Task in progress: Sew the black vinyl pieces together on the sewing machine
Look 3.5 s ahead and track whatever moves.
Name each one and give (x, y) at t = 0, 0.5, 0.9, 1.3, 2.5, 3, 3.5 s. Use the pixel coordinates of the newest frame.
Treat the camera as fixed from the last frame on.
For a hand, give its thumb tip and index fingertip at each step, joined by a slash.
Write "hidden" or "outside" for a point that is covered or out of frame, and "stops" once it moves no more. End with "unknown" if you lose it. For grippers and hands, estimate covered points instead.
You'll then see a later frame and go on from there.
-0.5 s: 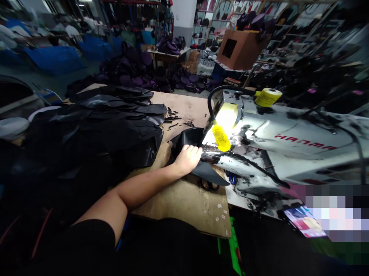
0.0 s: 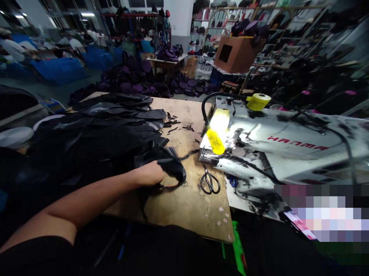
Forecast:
black vinyl piece: (163, 167) (154, 183) (156, 182) (161, 191) stops
black binding tape: (190, 154) (191, 171) (192, 168) (206, 188) (200, 188) stops
metal binder attachment plate: (210, 156) (211, 159) (212, 157) (234, 165) hidden hidden hidden
left hand: (167, 173)/(166, 173) (185, 199)/(181, 192) (179, 193)/(177, 191) (192, 186)/(190, 173) (211, 165)/(204, 148) (210, 165)/(203, 147) unknown

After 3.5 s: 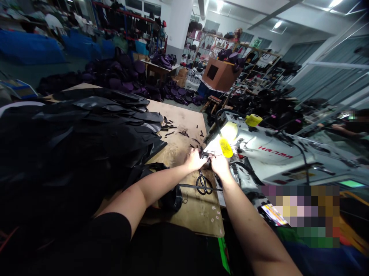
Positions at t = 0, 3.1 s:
right hand: (210, 156)/(206, 157) (322, 137)/(317, 132)

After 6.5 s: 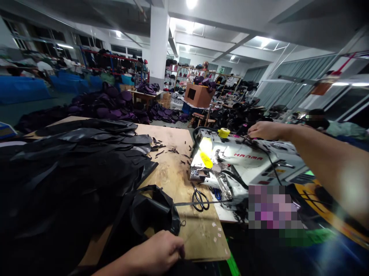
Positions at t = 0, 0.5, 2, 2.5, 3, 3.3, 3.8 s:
small metal bobbin: hidden hidden hidden (203, 218) (217, 212) (210, 209) (213, 217)
left hand: (175, 256)/(186, 261) (181, 248)/(186, 248) (199, 237)/(198, 232) (213, 224)/(207, 215) (230, 226)/(220, 215) (225, 221)/(220, 211) (226, 230)/(222, 219)

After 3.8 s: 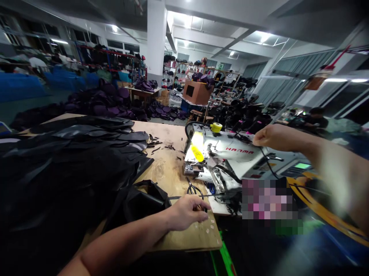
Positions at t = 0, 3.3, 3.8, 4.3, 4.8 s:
small metal bobbin: (203, 209) (160, 234) (174, 232) (180, 215) (182, 202)
left hand: (214, 220)/(212, 210) (162, 242)/(166, 234) (178, 233)/(181, 227) (184, 213)/(185, 210) (174, 197)/(173, 203)

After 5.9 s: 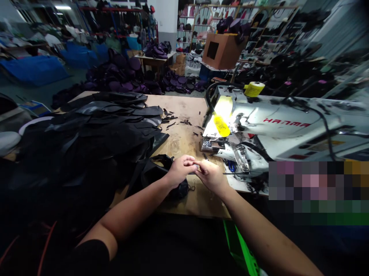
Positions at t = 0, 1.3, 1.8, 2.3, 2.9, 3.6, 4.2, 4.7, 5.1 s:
right hand: (192, 170)/(191, 165) (212, 147)/(213, 148) (211, 167)/(212, 173) unknown

